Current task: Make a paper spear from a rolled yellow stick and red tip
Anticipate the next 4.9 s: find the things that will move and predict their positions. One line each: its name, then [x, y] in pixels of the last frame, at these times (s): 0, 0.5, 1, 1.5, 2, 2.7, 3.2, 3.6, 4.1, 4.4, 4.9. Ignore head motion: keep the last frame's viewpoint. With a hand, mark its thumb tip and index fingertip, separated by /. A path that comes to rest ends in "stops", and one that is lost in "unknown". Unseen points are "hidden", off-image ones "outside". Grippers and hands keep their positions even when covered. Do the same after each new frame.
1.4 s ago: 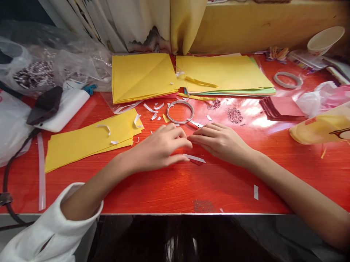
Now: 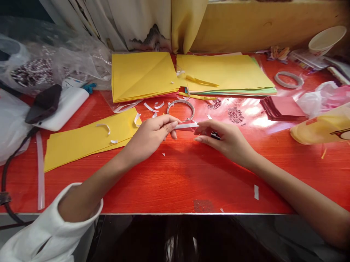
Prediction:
folded red paper tip: [187, 125] [185, 128] [196, 128] [200, 149] [184, 131] [193, 126] [192, 133] [193, 132] [194, 131] [197, 133] [199, 141]
white tape backing strip: [187, 126] [185, 128] [196, 126] [199, 148] [183, 132] [193, 127] [192, 132] [193, 131] [194, 129] [197, 132] [198, 141]
left hand: [179, 123]/[181, 131] [178, 123]/[182, 125] [188, 128]/[188, 131] [191, 134]/[190, 132] [177, 119]/[176, 120] [186, 146]/[196, 139] [188, 158]/[196, 146] [190, 151]/[196, 146] [192, 145]/[199, 144] [184, 153]/[212, 152] [191, 134]/[195, 135]
right hand: [197, 138]/[195, 134] [195, 144]/[199, 141] [204, 132]/[194, 134] [198, 139]/[191, 124] [198, 143]/[187, 145] [200, 145]/[197, 156] [200, 151]/[199, 165] [201, 151]/[199, 163] [200, 150]/[201, 164] [204, 152]/[206, 160] [203, 160]/[202, 166]

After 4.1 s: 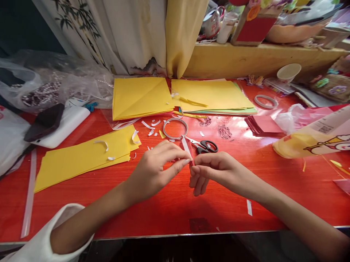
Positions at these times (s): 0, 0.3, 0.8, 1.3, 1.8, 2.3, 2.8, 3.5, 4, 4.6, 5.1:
folded red paper tip: [186, 150] [189, 152] [191, 160] [187, 159] [193, 158] [197, 161] [193, 164] [183, 150] [188, 152] stops
white tape backing strip: [186, 148] [189, 151] [190, 160] [187, 159] [193, 158] [197, 161] [193, 164] [182, 150] [188, 152] stops
left hand: [185, 163]/[192, 162] [179, 171]/[203, 169] [184, 153]/[187, 154] [181, 151]/[188, 159] [183, 155]/[188, 167] [182, 159]/[189, 167] [184, 164]/[191, 172] [176, 156]/[181, 153] [185, 171]/[191, 165] [184, 170]/[191, 166] [185, 170]/[189, 167]
right hand: [193, 168]/[194, 181] [196, 170]/[198, 177] [195, 178]/[194, 183] [196, 164]/[187, 175] [200, 158]/[204, 175] [201, 158]/[207, 179] [196, 160]/[193, 168] [200, 152]/[197, 163] [194, 155]/[191, 170] [193, 158]/[188, 172] [193, 161]/[183, 169]

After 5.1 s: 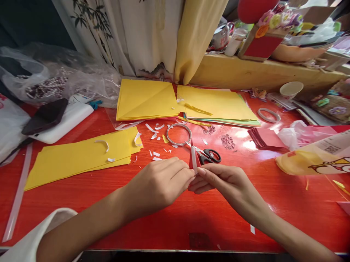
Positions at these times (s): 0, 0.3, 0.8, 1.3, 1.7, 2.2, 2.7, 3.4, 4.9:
right hand: [199, 170]/[187, 177] [201, 170]/[189, 182] [201, 170]/[187, 178] [199, 174]/[187, 179] [197, 176]/[193, 187] [198, 177]/[193, 185] [197, 178]/[195, 189] stops

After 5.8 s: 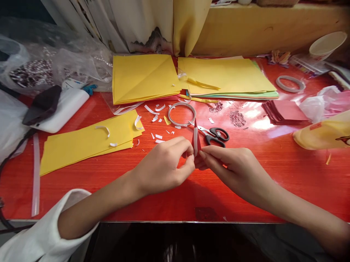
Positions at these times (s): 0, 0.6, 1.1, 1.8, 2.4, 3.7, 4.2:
folded red paper tip: [196, 141] [196, 142] [196, 144] [194, 146] [193, 151] [204, 168] [200, 176]
white tape backing strip: [195, 141] [195, 142] [195, 142] [192, 144] [174, 133] [156, 119] hidden
left hand: [193, 157]/[193, 160] [193, 159]/[190, 161] [193, 158]/[189, 161] [189, 161]/[186, 166] [163, 132]/[160, 136] [153, 130]/[155, 134] [154, 130]/[148, 134]
right hand: [204, 156]/[201, 165] [203, 157]/[203, 167] [201, 159]/[202, 169] [202, 160]/[202, 172] [205, 155]/[202, 167] [218, 165]/[224, 176] [217, 172]/[217, 183]

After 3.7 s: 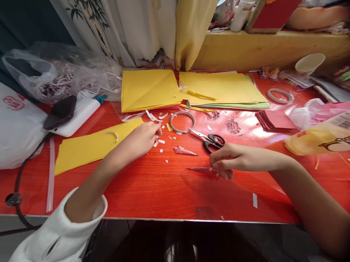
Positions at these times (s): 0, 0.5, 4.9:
folded red paper tip: [202, 170] [199, 177] [197, 172]
creased yellow paper sheet: [150, 89] [150, 89] [128, 58]
left hand: [157, 135]/[159, 139] [158, 135]/[152, 139] [110, 41]/[108, 41]
right hand: [215, 166]/[220, 177] [214, 173]/[214, 184] unknown

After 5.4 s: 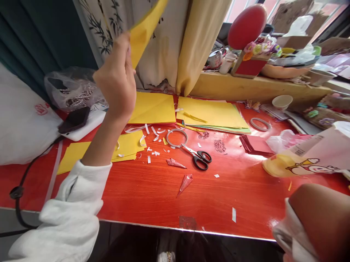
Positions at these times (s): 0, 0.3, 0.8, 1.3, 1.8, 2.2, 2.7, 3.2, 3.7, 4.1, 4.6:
folded red paper tip: [176, 163] [176, 163] [176, 163] [170, 151] hidden hidden hidden hidden [183, 126] [192, 134] [206, 146]
creased yellow paper sheet: [144, 33] [227, 20] [273, 84] [266, 99] [256, 110] [244, 118] [233, 122] [231, 122] [219, 126] [210, 128] [210, 128]
left hand: [129, 49]/[131, 39] [178, 89]/[203, 55] [194, 153]/[201, 142] [176, 154]/[172, 153] [173, 147]/[168, 145] [173, 141]/[171, 143] [177, 130]/[176, 132] [178, 134]/[176, 135] [183, 129]/[185, 126] [204, 153]/[201, 152] [199, 146]/[197, 149]

